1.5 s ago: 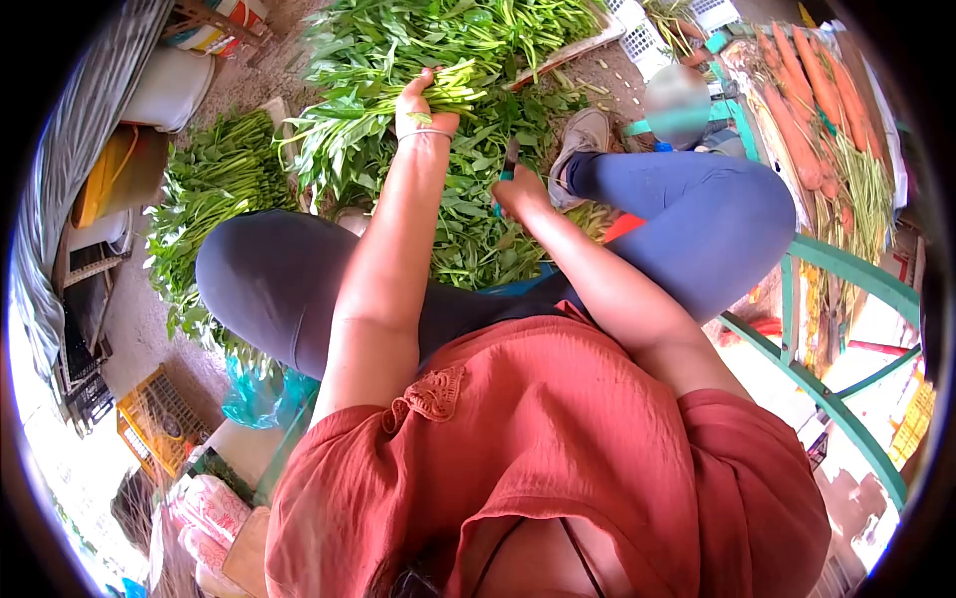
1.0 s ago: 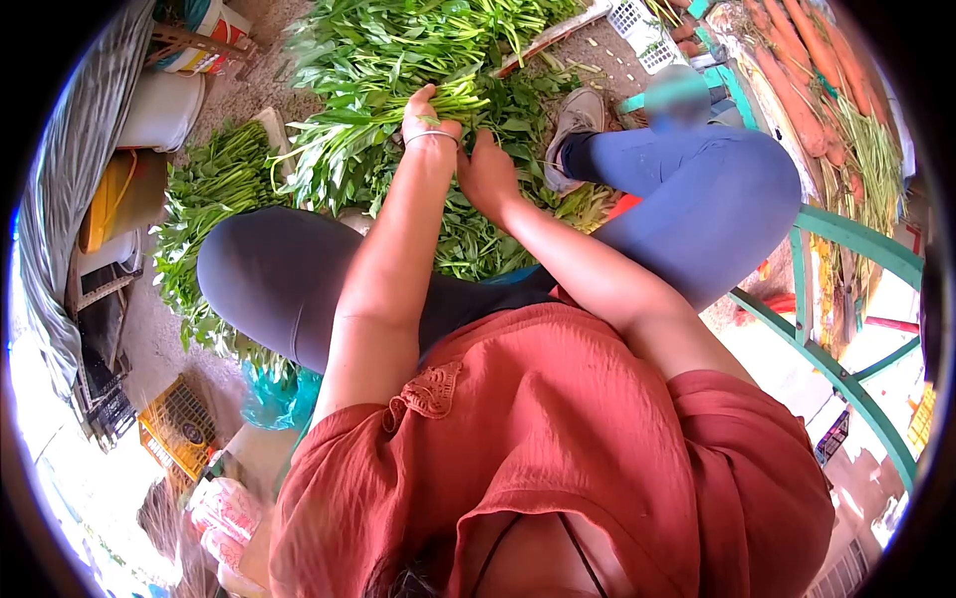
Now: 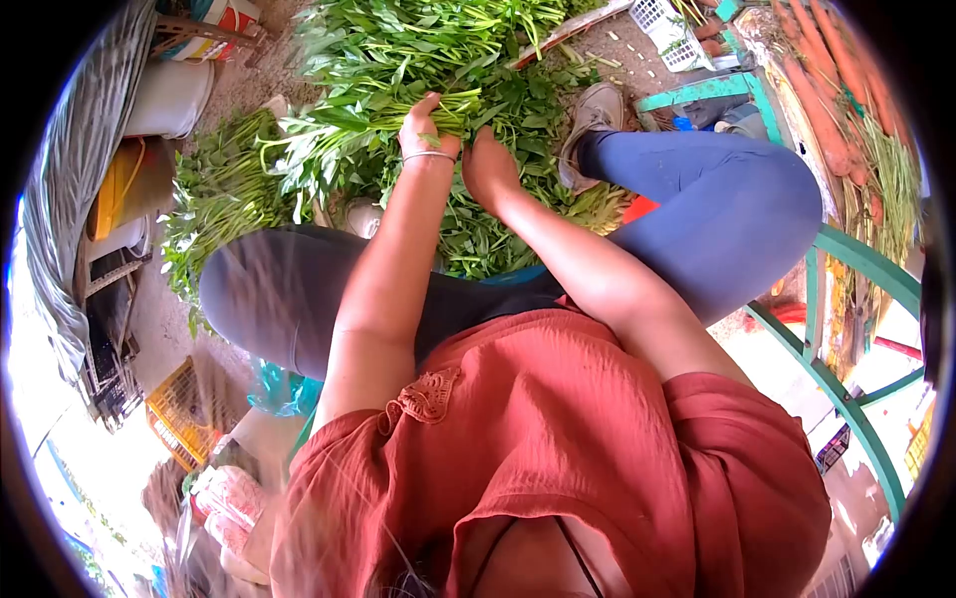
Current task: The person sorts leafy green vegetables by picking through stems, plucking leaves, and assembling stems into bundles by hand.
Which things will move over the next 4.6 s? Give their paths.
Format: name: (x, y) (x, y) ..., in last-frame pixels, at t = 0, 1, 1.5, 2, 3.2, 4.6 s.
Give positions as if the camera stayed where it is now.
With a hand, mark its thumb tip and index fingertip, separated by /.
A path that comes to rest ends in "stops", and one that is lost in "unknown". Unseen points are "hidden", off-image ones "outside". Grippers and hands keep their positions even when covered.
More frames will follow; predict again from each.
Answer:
thick bunch of water spinach: (376, 127) (379, 114) (398, 80) (404, 69) (376, 57) (269, 323)
left hand: (435, 95)/(436, 91) (416, 97)/(421, 87) (451, 121)/(456, 108) (434, 136)/(389, 113) (421, 149)/(413, 138) (276, 294)/(277, 287)
right hand: (473, 148)/(482, 143) (480, 92)/(476, 99) (531, 61)/(535, 63) (416, 122)/(428, 106) (367, 112)/(384, 95) (373, 101)/(395, 110)

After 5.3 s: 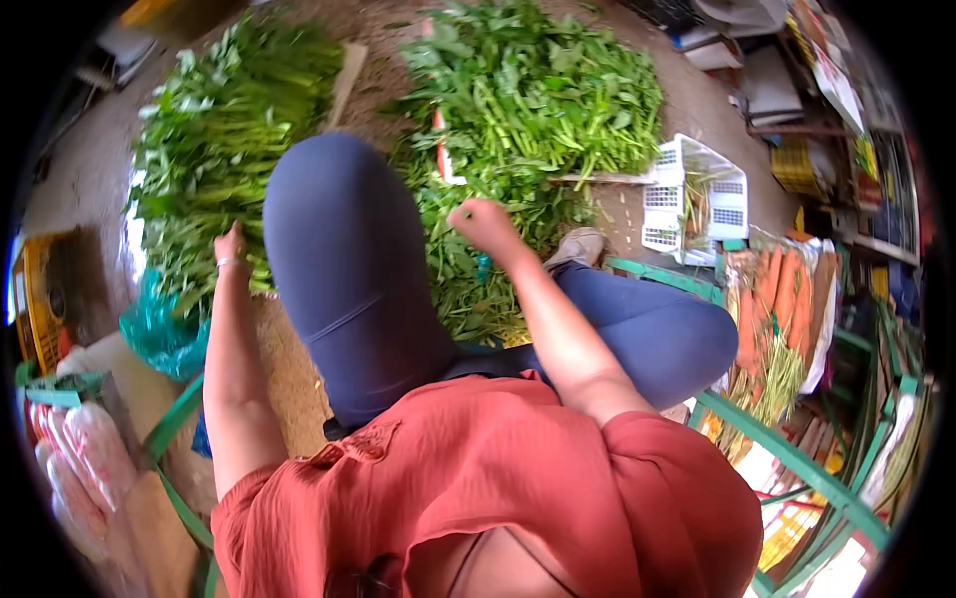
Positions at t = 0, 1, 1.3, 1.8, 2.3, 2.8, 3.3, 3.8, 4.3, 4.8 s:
hand-sorted bundle of water spinach stems: hidden hidden hidden (604, 100) (544, 105) (473, 80) (532, 105) (424, 121) (437, 116) (443, 109)
left hand: (241, 214)/(242, 233) (302, 26)/outside (507, 173)/(507, 171) (494, 182)/(487, 171) (531, 163)/(517, 149) (489, 123)/(488, 121) (514, 153)/(521, 153) (461, 137)/(456, 136) (468, 148)/(465, 140) (481, 140)/(472, 140)
right hand: (454, 217)/(460, 222) (501, 213)/(502, 211) (606, 152)/(604, 152) (602, 114)/(603, 117) (553, 117)/(551, 119) (469, 239)/(476, 243) (534, 119)/(526, 124) (567, 143)/(577, 131) (603, 127)/(590, 125) (498, 166)/(490, 173)

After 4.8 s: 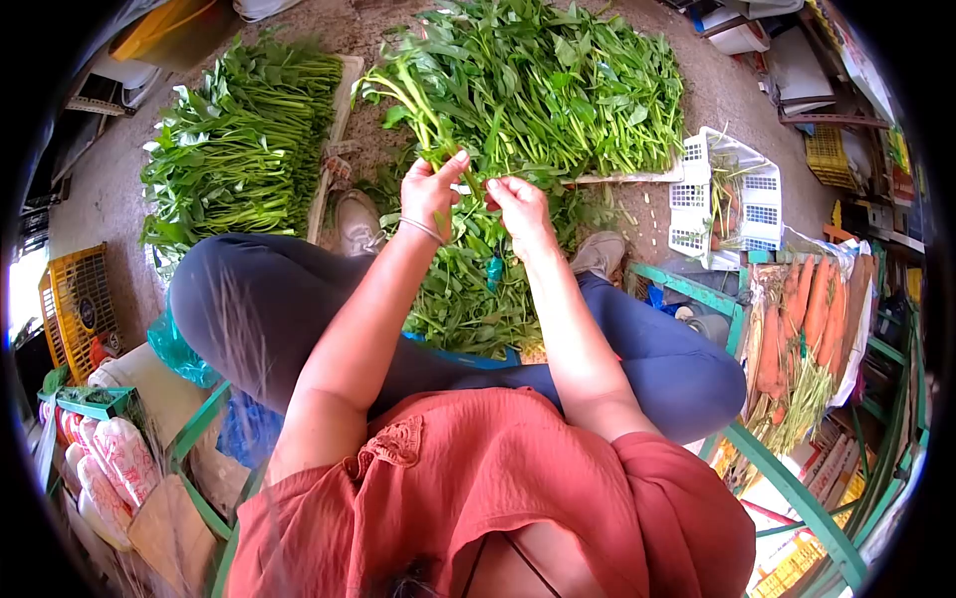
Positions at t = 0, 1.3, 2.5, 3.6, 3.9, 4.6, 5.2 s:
hand-sorted bundle of water spinach stems: (426, 127) (387, 130) (401, 134) (432, 113) (488, 123) (438, 118) (499, 130)
loose heap of water spinach: (545, 90) (539, 83) (566, 67) (597, 94) stops
left hand: (468, 156)/(460, 157) (426, 153)/(422, 152) (439, 157)/(433, 156) (460, 150)/(465, 157) (509, 152)/(523, 160) (476, 143)/(482, 139) (528, 162)/(509, 157)
right hand: (491, 181)/(484, 189) (493, 127)/(521, 93) (611, 76)/(593, 75) (592, 139)/(586, 140) (502, 200)/(503, 200) (567, 142)/(575, 140) (520, 216)/(530, 198)

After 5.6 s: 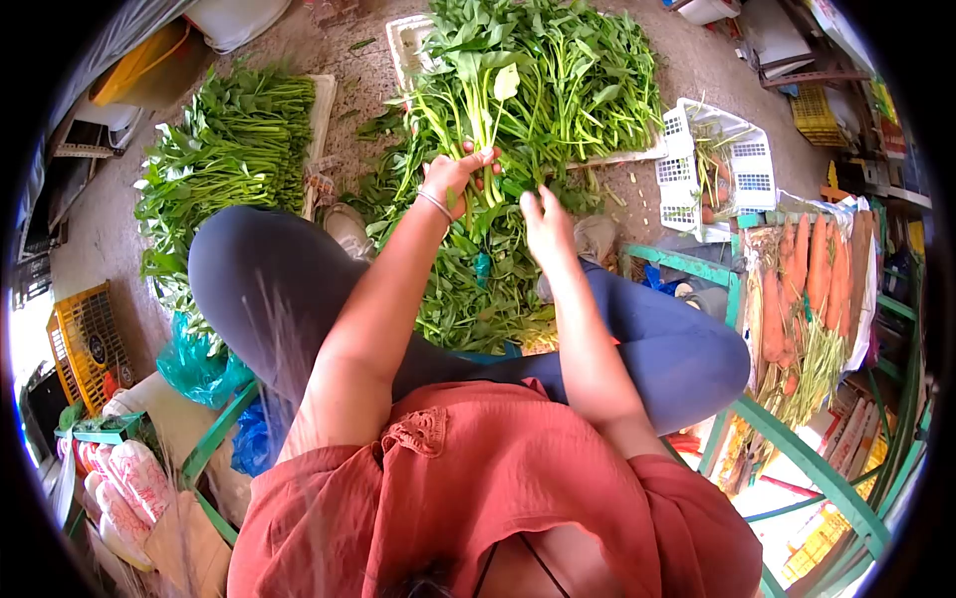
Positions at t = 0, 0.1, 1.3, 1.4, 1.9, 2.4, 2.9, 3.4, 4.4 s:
hand-sorted bundle of water spinach stems: (466, 123) (468, 126) (439, 125) (450, 126) (458, 127) (448, 132) (443, 141) (401, 130) (428, 143)
left hand: (488, 150)/(490, 151) (490, 156)/(490, 156) (467, 156)/(449, 150) (475, 169)/(458, 162) (479, 171)/(468, 174) (475, 164)/(466, 159) (467, 161)/(473, 170) (430, 136)/(441, 137) (466, 167)/(465, 167)
right hand: (523, 194)/(533, 191) (515, 156)/(507, 169) (491, 149)/(491, 155) (490, 169)/(492, 173) (481, 137)/(469, 148) (459, 149)/(466, 155) (485, 166)/(471, 169) (479, 213)/(471, 219) (476, 191)/(474, 197)

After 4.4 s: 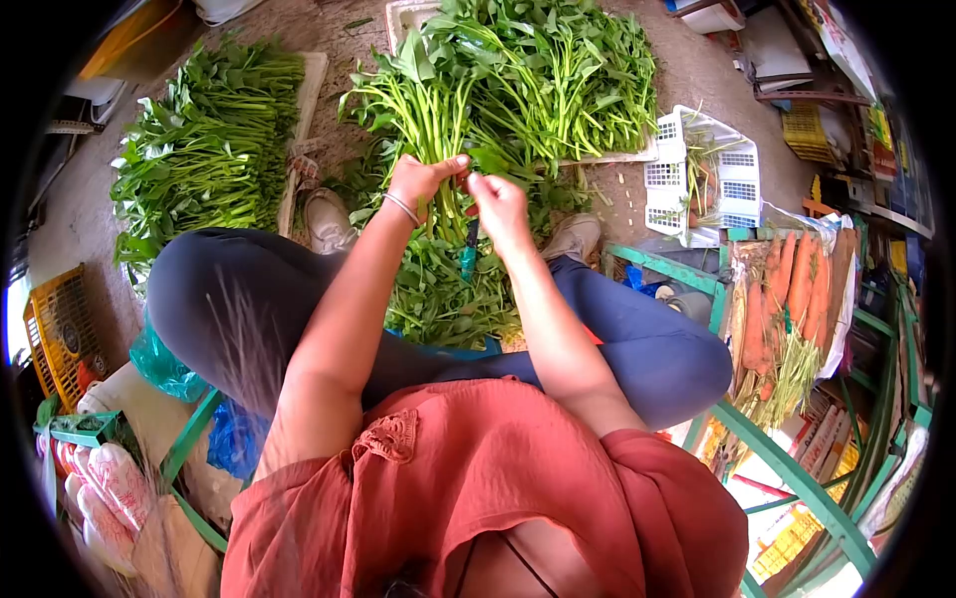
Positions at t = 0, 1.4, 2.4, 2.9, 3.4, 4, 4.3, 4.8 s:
hand-sorted bundle of water spinach stems: (426, 132) (410, 131) (431, 124) (439, 124) (438, 126) (406, 124) (386, 123) (385, 134)
left hand: (463, 159)/(462, 159) (453, 146)/(457, 143) (477, 134)/(473, 138) (479, 148)/(481, 146) (481, 157)/(478, 149) (443, 128)/(450, 123) (415, 126)/(421, 120) (424, 137)/(432, 131)
right hand: (471, 184)/(468, 191) (594, 120)/(594, 125) (511, 166)/(514, 150) (488, 178)/(500, 185) (490, 137)/(489, 138) (504, 175)/(506, 175) (529, 209)/(545, 201) (558, 193)/(556, 183)

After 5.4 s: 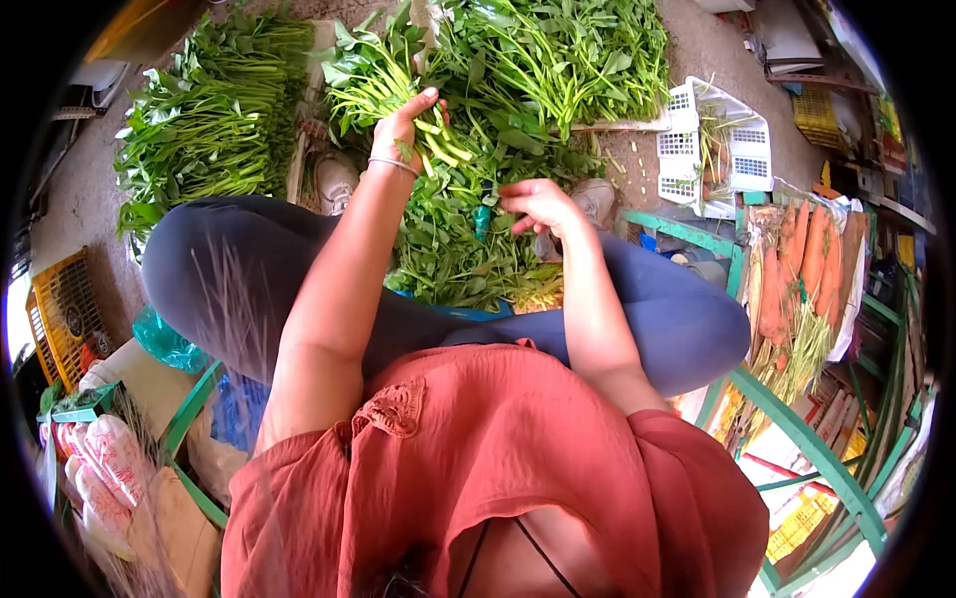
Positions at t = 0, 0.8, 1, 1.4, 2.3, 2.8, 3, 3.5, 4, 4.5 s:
hand-sorted bundle of water spinach stems: (391, 96) (394, 100) (394, 100) (406, 101) (404, 95) (427, 101) (435, 104) (416, 101) (409, 101) (423, 102)
left hand: (430, 89)/(433, 92) (429, 108)/(434, 106) (430, 107)/(436, 107) (440, 116)/(446, 115) (440, 104)/(447, 99) (465, 113)/(464, 121) (463, 119)/(465, 126) (452, 112)/(452, 117) (439, 108)/(442, 110) (445, 122)/(452, 127)
right hand: (505, 204)/(501, 194) (501, 136)/(505, 138) (501, 133)/(505, 133) (500, 126)/(508, 118) (531, 96)/(549, 86) (469, 144)/(479, 132) (476, 123)/(482, 134) (487, 137)/(480, 139) (505, 226)/(519, 201) (466, 141)/(466, 140)

